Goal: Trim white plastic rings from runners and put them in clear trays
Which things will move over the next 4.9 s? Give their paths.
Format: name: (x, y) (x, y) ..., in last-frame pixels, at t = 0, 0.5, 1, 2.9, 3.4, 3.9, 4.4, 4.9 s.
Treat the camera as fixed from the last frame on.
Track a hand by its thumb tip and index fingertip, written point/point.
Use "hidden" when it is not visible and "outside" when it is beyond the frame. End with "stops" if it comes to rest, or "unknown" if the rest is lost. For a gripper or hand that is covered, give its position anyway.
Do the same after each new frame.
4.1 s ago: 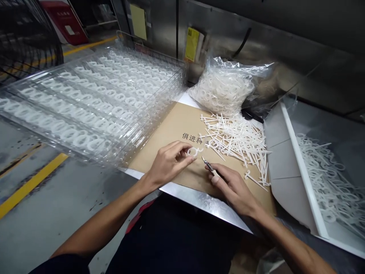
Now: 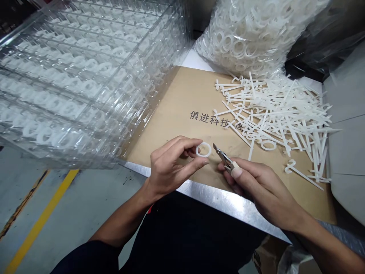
small metal cutters: (227, 161) (226, 161) (226, 162) hidden hidden (233, 170) (231, 183) (227, 182)
white plastic ring: (203, 150) (203, 150) (204, 150) outside outside hidden hidden hidden
white plastic ring: (269, 145) (269, 145) (269, 145) (269, 145) (269, 145) (269, 145) (235, 140) (204, 135)
white plastic runner: (253, 144) (253, 144) (253, 144) (253, 144) (253, 144) (253, 144) (233, 141) (217, 139)
left hand: (209, 160)/(204, 144) (210, 162)/(205, 145) (209, 160)/(204, 144) outside outside unknown
right hand: (229, 165)/(234, 184) (228, 165)/(233, 184) (227, 166)/(226, 182) unknown

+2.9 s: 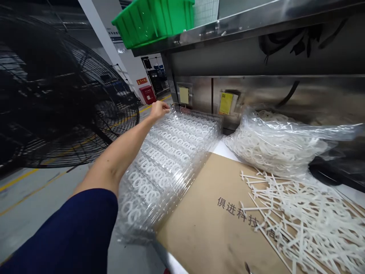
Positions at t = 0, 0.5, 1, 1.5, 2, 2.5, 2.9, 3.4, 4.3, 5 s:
white plastic ring: outside outside outside (268, 253) (232, 232) (231, 237) (233, 256) (235, 261) stops
white plastic runner: (293, 271) (293, 271) (293, 271) (265, 252) (244, 238) (243, 235) (256, 251) (262, 259) (268, 265) outside

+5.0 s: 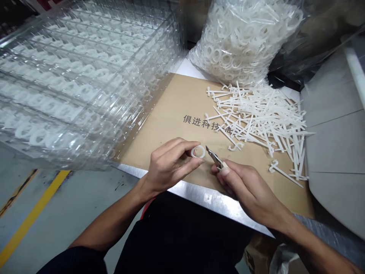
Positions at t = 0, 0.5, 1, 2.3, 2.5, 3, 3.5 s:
white plastic ring: (198, 151) (198, 152) (196, 153) (196, 152) (194, 151) (191, 150) (191, 150)
left hand: (203, 159)/(202, 147) (202, 160)/(198, 146) (203, 161)/(195, 147) (204, 160)/(197, 146) stops

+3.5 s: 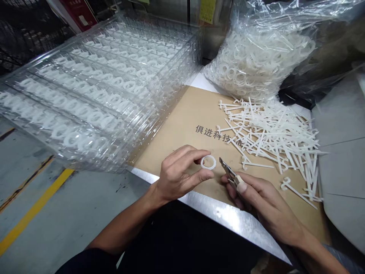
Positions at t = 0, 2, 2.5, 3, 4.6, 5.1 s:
small metal cutters: (233, 175) hidden hidden (240, 168) hidden (225, 169)
white plastic ring: (208, 162) outside (120, 1) hidden hidden hidden
left hand: (217, 176)/(212, 155) outside outside outside outside outside

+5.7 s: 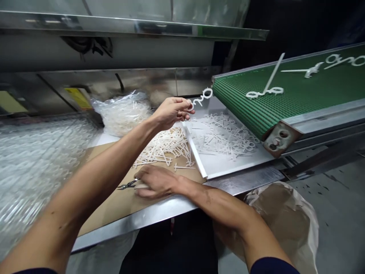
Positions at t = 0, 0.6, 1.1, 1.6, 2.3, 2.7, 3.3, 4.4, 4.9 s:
small metal cutters: (131, 184) (129, 198) (132, 193) stops
white plastic ring: (189, 105) (106, 192) (108, 194) (106, 191) (112, 191) (113, 191) (114, 191) (112, 191) (109, 191)
white plastic ring: (208, 93) (128, 178) (128, 181) (123, 170) (129, 171) (130, 172) (130, 172) hidden hidden
white plastic runner: (198, 100) (114, 180) (120, 186) (119, 177) (126, 178) (128, 178) (128, 179) hidden hidden
left hand: (192, 103)/(190, 109) (108, 192)/(112, 188) (109, 196)/(112, 189) (111, 192)/(106, 186) (118, 195)/(111, 186) (118, 195)/(112, 186) (119, 195)/(112, 186) (117, 195)/(111, 187) (115, 194)/(107, 188)
right hand: (135, 193)/(137, 181) (134, 202)/(128, 194) (137, 197)/(125, 186) (130, 196)/(125, 198) (128, 196)/(127, 201) (128, 194)/(130, 202) (128, 195)/(130, 202) (132, 192)/(138, 203) (130, 195)/(137, 205)

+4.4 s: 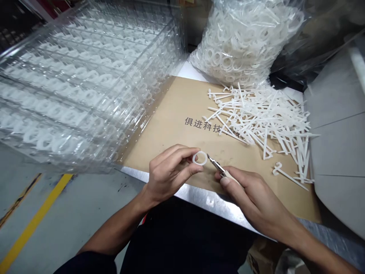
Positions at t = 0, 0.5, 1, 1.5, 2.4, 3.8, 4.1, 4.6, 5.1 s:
small metal cutters: (222, 170) (222, 173) (221, 173) (221, 174) (211, 185) (222, 172) (224, 173) (223, 175) (223, 176)
white plastic ring: (200, 158) (198, 157) (197, 157) (197, 158) outside hidden hidden hidden hidden
white plastic ring: hidden hidden hidden hidden hidden (189, 132) (192, 153) (196, 157) (198, 160)
white plastic runner: hidden hidden hidden hidden hidden (204, 124) (212, 143) (222, 151) (227, 158)
left hand: (203, 166)/(201, 153) (203, 166)/(197, 152) (203, 166)/(198, 153) (203, 166)/(198, 153) outside (206, 150)/(196, 127) (205, 161)/(199, 142) (203, 165)/(202, 145) (207, 170)/(206, 147)
right hand: (221, 175)/(220, 190) (220, 178)/(223, 195) (218, 179)/(219, 193) (218, 179)/(217, 190) (212, 191)/(210, 189) (216, 182)/(210, 172) (222, 179)/(211, 175) (221, 182)/(215, 185) (220, 182)/(213, 184)

